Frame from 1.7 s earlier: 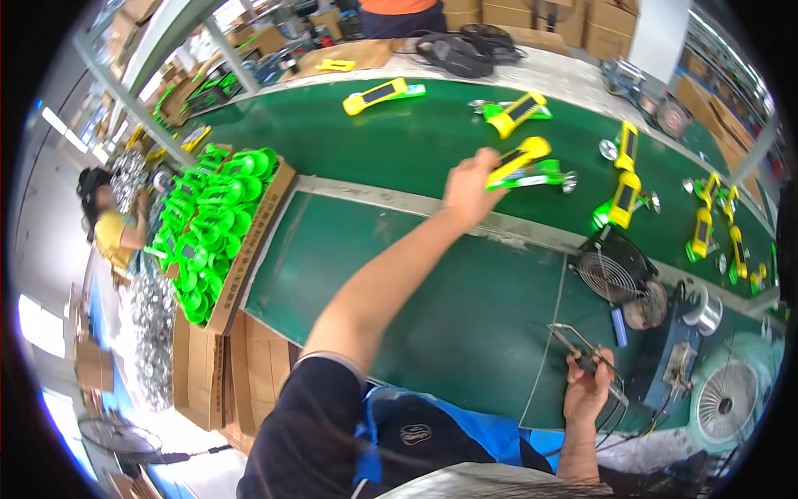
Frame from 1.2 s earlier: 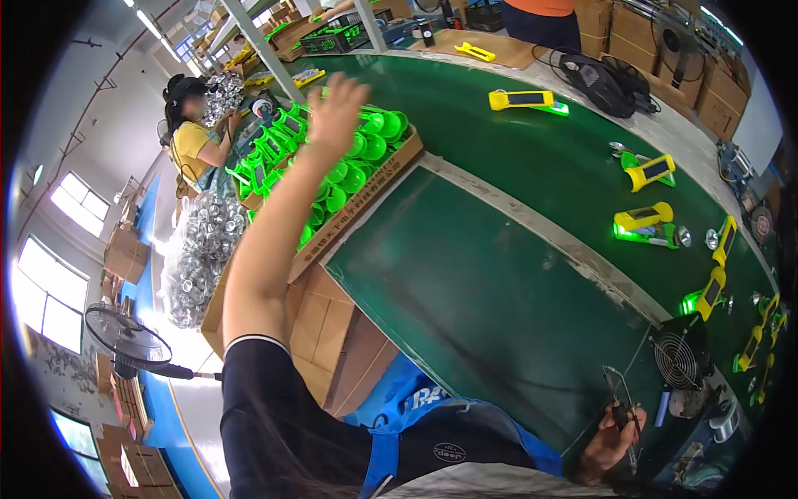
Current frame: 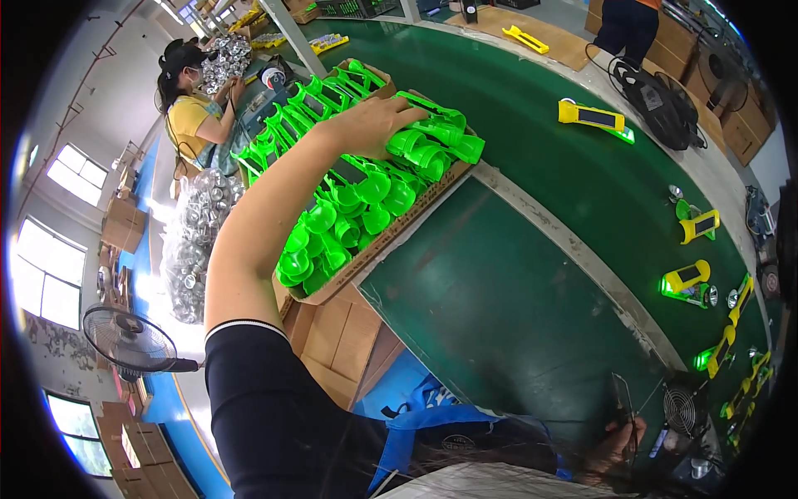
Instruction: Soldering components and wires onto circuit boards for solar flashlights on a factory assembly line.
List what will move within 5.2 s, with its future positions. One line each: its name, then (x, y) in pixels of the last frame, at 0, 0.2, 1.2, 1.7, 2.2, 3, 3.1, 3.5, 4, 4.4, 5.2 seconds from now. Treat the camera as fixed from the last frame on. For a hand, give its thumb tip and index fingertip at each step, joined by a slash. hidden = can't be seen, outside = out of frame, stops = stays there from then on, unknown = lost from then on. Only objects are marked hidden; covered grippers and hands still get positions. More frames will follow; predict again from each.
soldering iron with solder feed tube: (626, 418) (625, 417) (639, 471) (651, 474) outside (660, 489) (659, 486) (611, 427) (624, 410) (614, 474) (606, 427)
bunch of green flashlight shells: (430, 135) (431, 136) (616, 352) (623, 342) stops
green flashlight shell with solar panel: hidden hidden (581, 372) (596, 385) (585, 387) stops
yellow flashlight half with battery and circuit board: hidden hidden hidden hidden hidden hidden hidden (516, 382) (543, 398) (580, 418) (569, 416)
left hand: (392, 151)/(426, 115) (382, 141)/(419, 113) (593, 378)/(651, 339) (565, 409)/(583, 405) unknown
right hand: (634, 422)/(630, 417) (630, 421)/(631, 414) (635, 488)/(638, 478) (643, 497)/(649, 483) outside outside/(657, 492) outside/(659, 487) (608, 437)/(617, 422) (621, 422)/(632, 405) (619, 489)/(622, 478) (593, 425)/(614, 419)

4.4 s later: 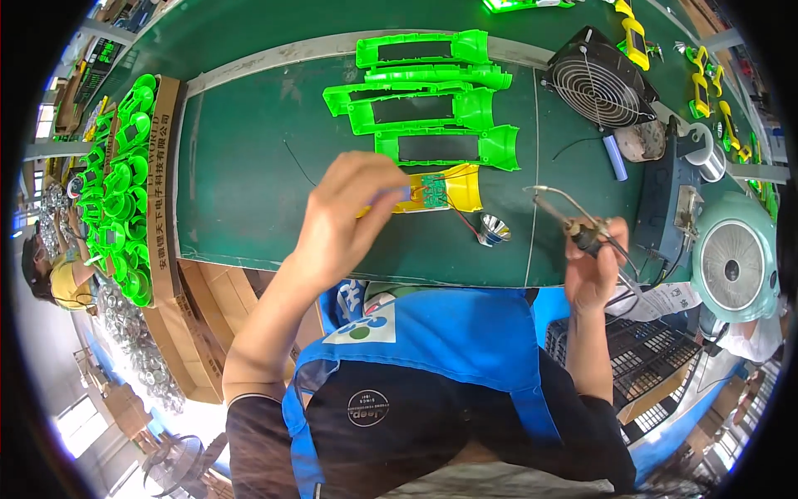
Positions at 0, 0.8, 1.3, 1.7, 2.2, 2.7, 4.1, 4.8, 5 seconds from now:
soldering iron with solder feed tube: (586, 235) (500, 180) (525, 186) (514, 186) (530, 191) (530, 186) (542, 195) (551, 191) (531, 219)
green flashlight shell with solar panel: (444, 147) (447, 158) (464, 182) (459, 182) (464, 182) (464, 181) (441, 189) stops
yellow flashlight half with battery and circuit board: (424, 192) (402, 202) (402, 202) (402, 202) (402, 202) (402, 202) (422, 216) stops
left hand: (400, 204)/(407, 181) (393, 170)/(397, 163) (415, 172)/(413, 168) (414, 170)/(411, 170) (413, 173)/(413, 170) (411, 176)/(416, 170) (444, 188)/(444, 188) (443, 190)/(444, 192) (440, 196)/(444, 191)
right hand: (611, 251)/(604, 233) (482, 191)/(495, 163) (528, 177)/(527, 175) (514, 175)/(519, 174) (534, 184)/(536, 179) (545, 184)/(541, 177) (541, 187)/(544, 183) (550, 219)/(561, 185) (517, 242)/(536, 205)

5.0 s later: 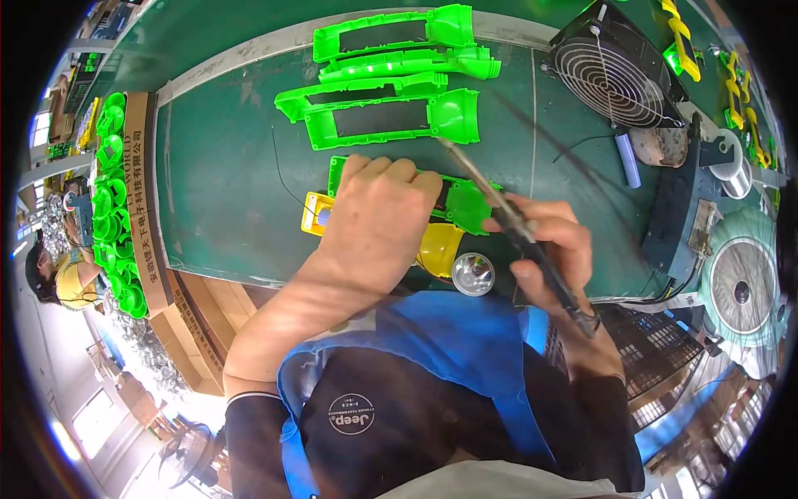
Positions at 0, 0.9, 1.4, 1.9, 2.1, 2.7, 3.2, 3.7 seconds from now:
soldering iron with solder feed tube: (521, 240) (562, 210) (519, 232) (515, 244) (515, 249) (564, 194) (518, 134) (527, 190)
green flashlight shell with solar panel: (424, 196) (417, 183) (417, 183) (417, 183) (417, 183) (417, 183) (420, 215) outside
yellow flashlight half with battery and circuit board: (391, 235) (383, 237) (401, 243) (406, 240) (406, 240) (400, 237) (426, 246) outside
green flashlight shell with solar panel: (390, 121) (390, 121) (390, 121) (390, 121) (390, 121) (390, 121) (390, 121) (451, 174)
left hand: (417, 205)/(421, 200) (320, 199)/(332, 184) (382, 253)/(386, 249) (383, 245)/(386, 244) (382, 248)/(386, 245) (383, 228)/(388, 210) (370, 262)/(367, 228) (307, 2)/outside
right hand: (502, 267)/(529, 223) (589, 228)/(581, 201) (529, 222)/(528, 213) (517, 239)/(520, 227) (517, 243)/(520, 229) (563, 244)/(580, 188) (501, 152)/(519, 126) (505, 205)/(531, 184)

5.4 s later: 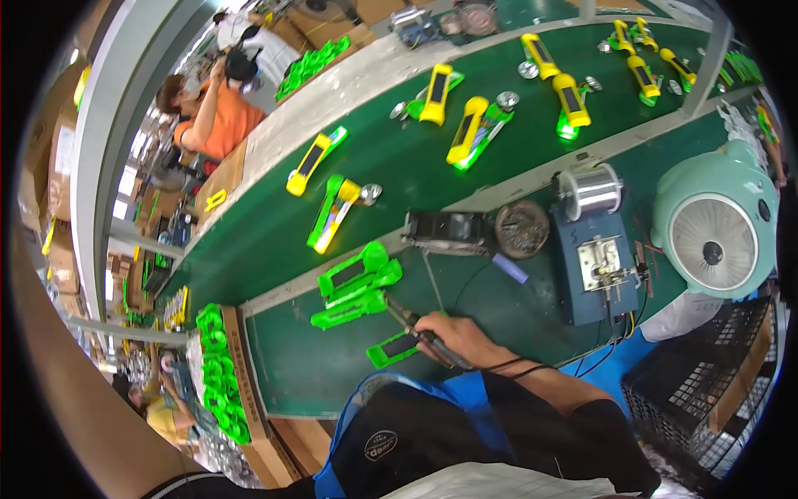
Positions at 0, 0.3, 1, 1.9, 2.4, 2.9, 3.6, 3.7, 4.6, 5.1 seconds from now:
soldering iron with solder feed tube: (430, 337) (437, 333) (426, 332) (470, 309) (426, 329) (441, 332) (438, 333) (437, 332) (446, 329) (451, 305)
green flashlight shell with solar panel: (399, 347) (399, 347) (399, 347) (399, 347) (378, 326) (399, 335) stops
right hand: (421, 344)/(420, 327) (426, 342)/(425, 326) (417, 347)/(425, 316) (469, 321)/(482, 299) (421, 338)/(412, 322) (435, 327)/(446, 323) (429, 327)/(441, 322) (430, 327)/(443, 321) (446, 328)/(454, 319) (454, 311)/(461, 293)

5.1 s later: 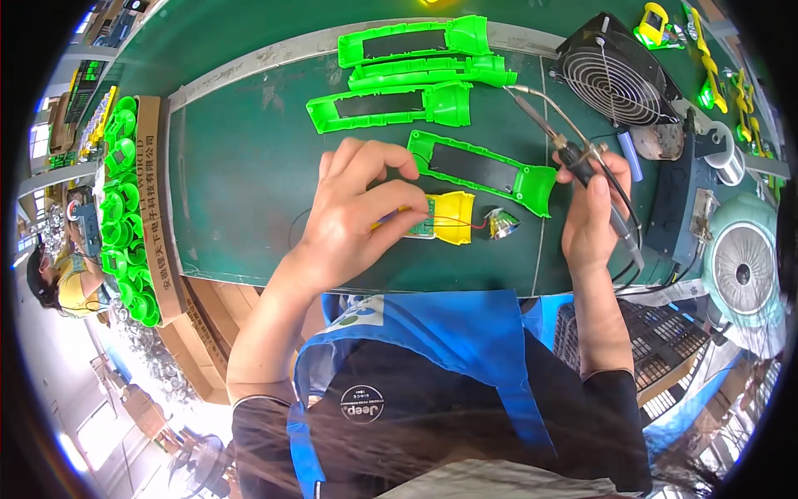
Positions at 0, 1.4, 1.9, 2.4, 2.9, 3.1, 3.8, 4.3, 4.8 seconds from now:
soldering iron with solder feed tube: (579, 165) (562, 209) (572, 209) (576, 212) (580, 205) (574, 219) (539, 239) (536, 248) (542, 249)
green flashlight shell with solar panel: (479, 171) (459, 191) (461, 190) (460, 192) (451, 183) stops
yellow flashlight half with battery and circuit board: (414, 217) (431, 227) (431, 226) (430, 230) (429, 234) (435, 241) stops
left hand: (409, 218)/(416, 204) (456, 196)/(454, 198) (456, 193)/(456, 195) (456, 198)/(457, 199) (361, 229)/(376, 203) (402, 235)/(421, 226) (425, 248)/(428, 239) stops
right hand: (596, 179)/(591, 156) (561, 204)/(566, 194) (577, 238)/(583, 200) (593, 220)/(588, 198) (603, 220)/(595, 197) (596, 229)/(584, 208) (544, 230)/(546, 222) (539, 245)/(542, 232) (549, 244)/(551, 233)

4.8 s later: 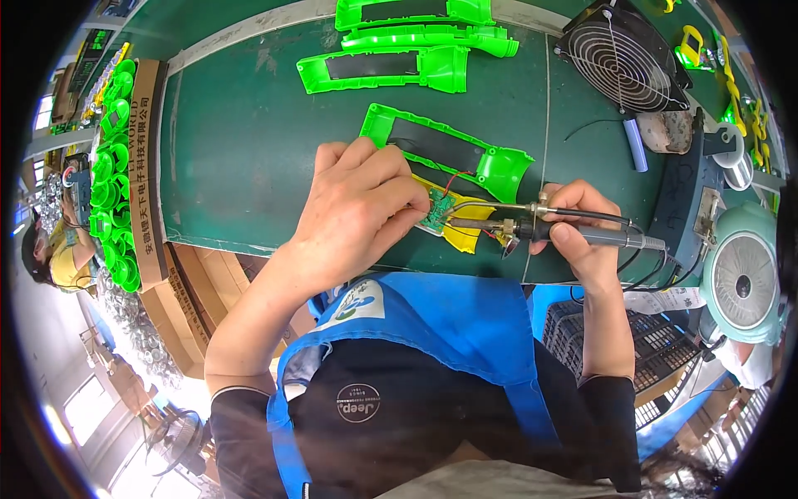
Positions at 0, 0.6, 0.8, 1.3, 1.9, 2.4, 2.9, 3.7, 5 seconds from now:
soldering iron with solder feed tube: (539, 230) (548, 231) (563, 215) (562, 123) (531, 172) (546, 183) (535, 184) (532, 170) (497, 157)
green flashlight shell with solar panel: (444, 148) (444, 148) (444, 148) (451, 157) (303, 187) outside outside stops
yellow flashlight half with battery and circuit board: (426, 207) (426, 211) (426, 211) (417, 204) (331, 208) outside outside stops
green flashlight shell with solar panel: (382, 70) (382, 70) (382, 70) (382, 70) (447, 117) (469, 129) (439, 137) stops
left hand: (411, 212)/(415, 206) (412, 214)/(416, 209) (410, 214)/(416, 210) (417, 154)/(421, 123) (281, 236)/(247, 217) outside unknown
right hand: (547, 225)/(549, 213) (557, 227)/(556, 214) (577, 226)/(575, 203) (531, 134)/(561, 100) (511, 167)/(523, 151) (524, 185)/(547, 166) (515, 192)/(537, 170) (515, 174)/(530, 147) (471, 165)/(486, 130)

